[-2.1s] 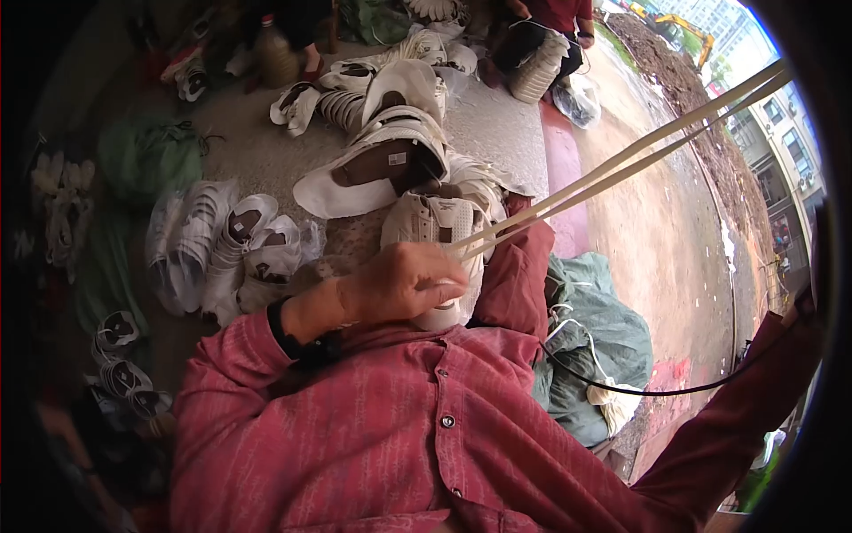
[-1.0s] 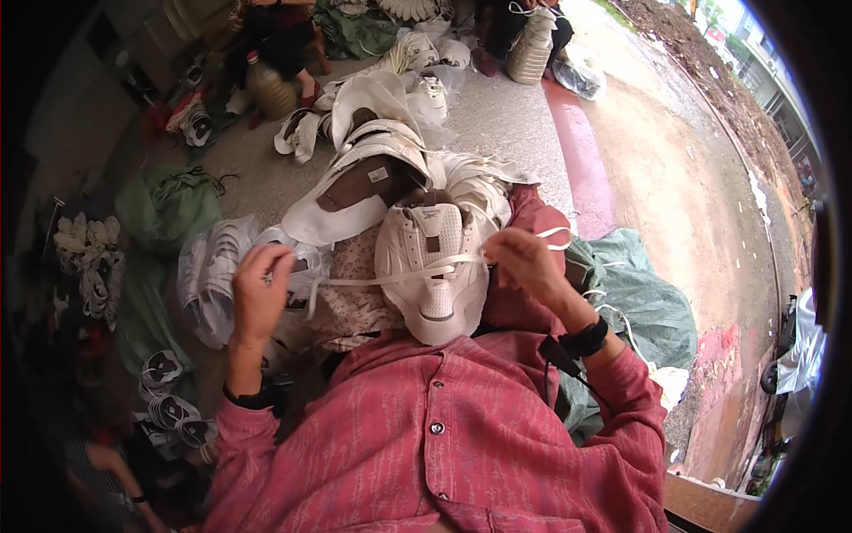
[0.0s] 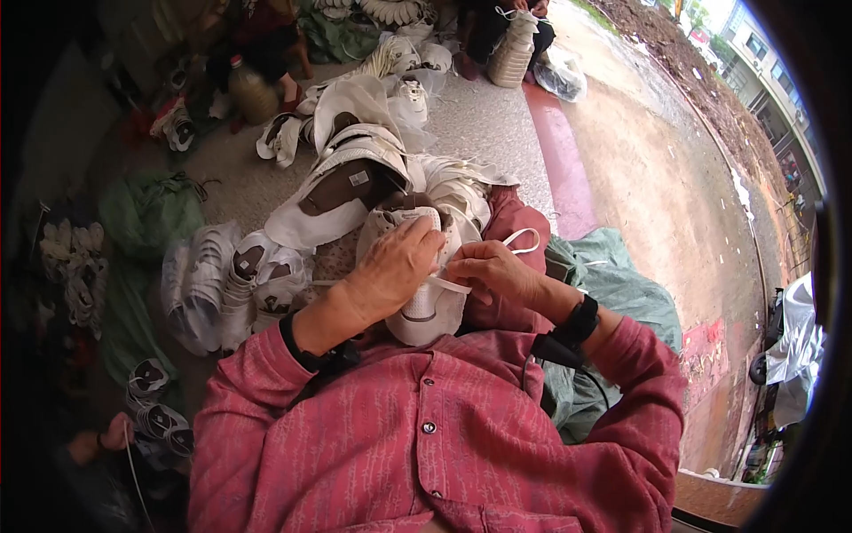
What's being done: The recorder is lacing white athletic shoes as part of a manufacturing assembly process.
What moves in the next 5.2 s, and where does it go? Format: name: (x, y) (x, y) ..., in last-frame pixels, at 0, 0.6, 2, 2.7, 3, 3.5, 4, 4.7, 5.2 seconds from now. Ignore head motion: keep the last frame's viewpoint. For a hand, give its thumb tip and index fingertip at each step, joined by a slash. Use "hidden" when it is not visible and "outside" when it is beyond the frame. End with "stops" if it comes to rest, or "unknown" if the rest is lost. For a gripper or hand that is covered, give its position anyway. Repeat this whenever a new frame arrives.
white flat shoelace: (445, 284) (440, 266) (407, 262) (403, 269) (401, 272) (426, 284) (390, 266) (408, 268) (375, 273)
left hand: (434, 265)/(438, 245) (429, 266)/(432, 261) (87, 213)/(87, 209) (368, 296)/(356, 276) (372, 309)/(359, 302) (403, 327)/(400, 320) (144, 253)/(146, 250) (87, 262)/(91, 249) (139, 243)/(147, 235)
right hand: (453, 268)/(451, 280) (451, 268)/(447, 229) (451, 254)/(453, 251) (458, 259)/(451, 253) (439, 261)/(443, 250) (443, 228)/(446, 231) (541, 227)/(541, 231) (505, 253)/(504, 245) (416, 271)/(418, 262)

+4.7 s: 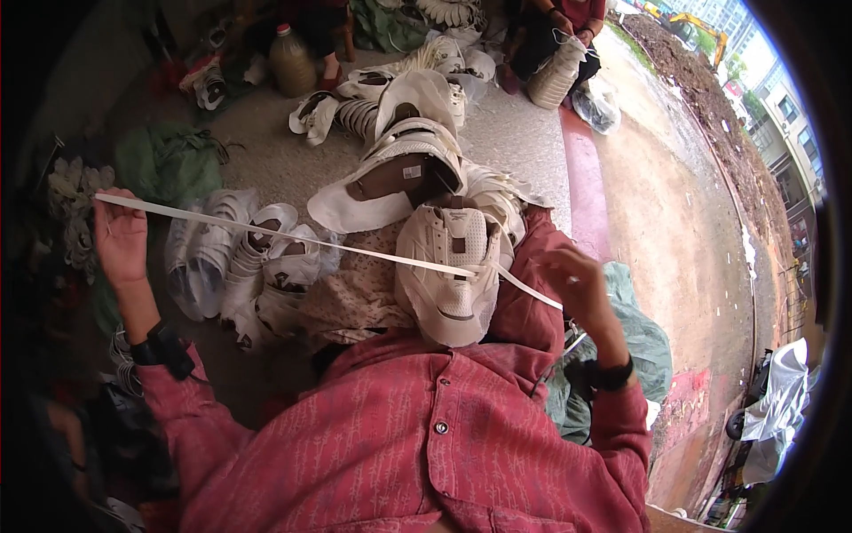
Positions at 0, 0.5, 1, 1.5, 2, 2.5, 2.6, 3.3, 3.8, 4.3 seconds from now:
white flat shoelace: (439, 268) (422, 268) (440, 275) (440, 277) (435, 272) (434, 275) (435, 277) (473, 272) (480, 266) (495, 253)
left hand: (97, 202)/(104, 188) (163, 190)/(173, 184) (430, 267)/(422, 269) (435, 260)/(427, 263) (434, 260)/(454, 226) (422, 277)/(422, 259) (425, 278)/(423, 260) (443, 284)/(433, 274) (450, 278)/(453, 262) (519, 372)/(525, 362)
right hand: (541, 270)/(541, 262) (455, 273)/(458, 264) (453, 283)/(458, 270) (450, 283)/(459, 269) (460, 274)/(458, 263) (448, 266)/(442, 257) (445, 271)/(439, 263) (558, 170)/(543, 170) (714, 183)/(713, 176) (708, 227)/(706, 214)

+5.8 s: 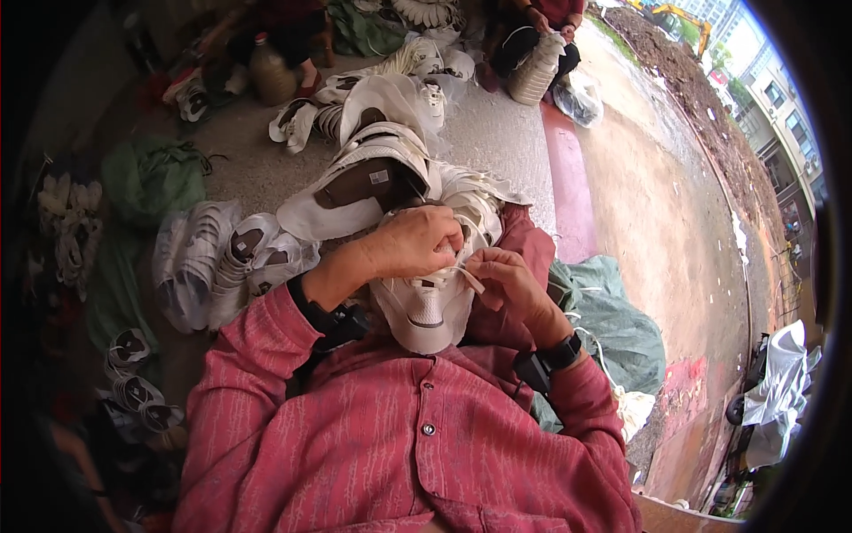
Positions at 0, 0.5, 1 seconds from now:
white flat shoelace: (461, 273) (458, 281) (472, 290)
left hand: (450, 252)/(453, 244) (449, 263)/(451, 256) (465, 271)/(464, 266)
right hand: (475, 263)/(471, 275) (467, 267)/(472, 263) (468, 275)/(469, 252)

